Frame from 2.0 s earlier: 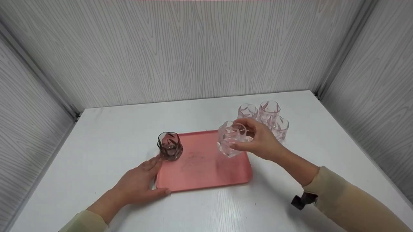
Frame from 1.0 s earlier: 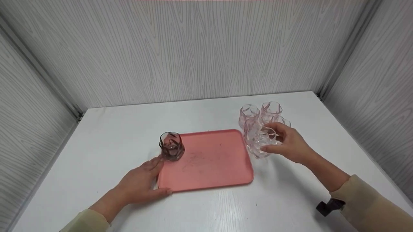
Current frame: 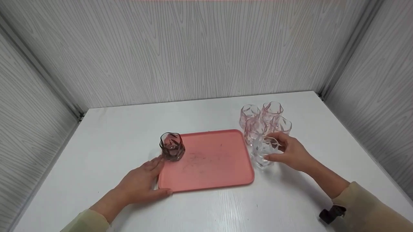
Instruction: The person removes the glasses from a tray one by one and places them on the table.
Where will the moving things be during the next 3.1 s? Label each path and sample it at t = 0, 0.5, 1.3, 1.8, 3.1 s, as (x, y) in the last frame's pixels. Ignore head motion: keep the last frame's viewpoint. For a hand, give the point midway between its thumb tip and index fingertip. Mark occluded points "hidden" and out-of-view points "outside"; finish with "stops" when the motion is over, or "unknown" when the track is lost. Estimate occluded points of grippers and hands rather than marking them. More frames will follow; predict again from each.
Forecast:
right hand: (262, 145) (261, 145) (261, 145) (266, 136) (179, 122)

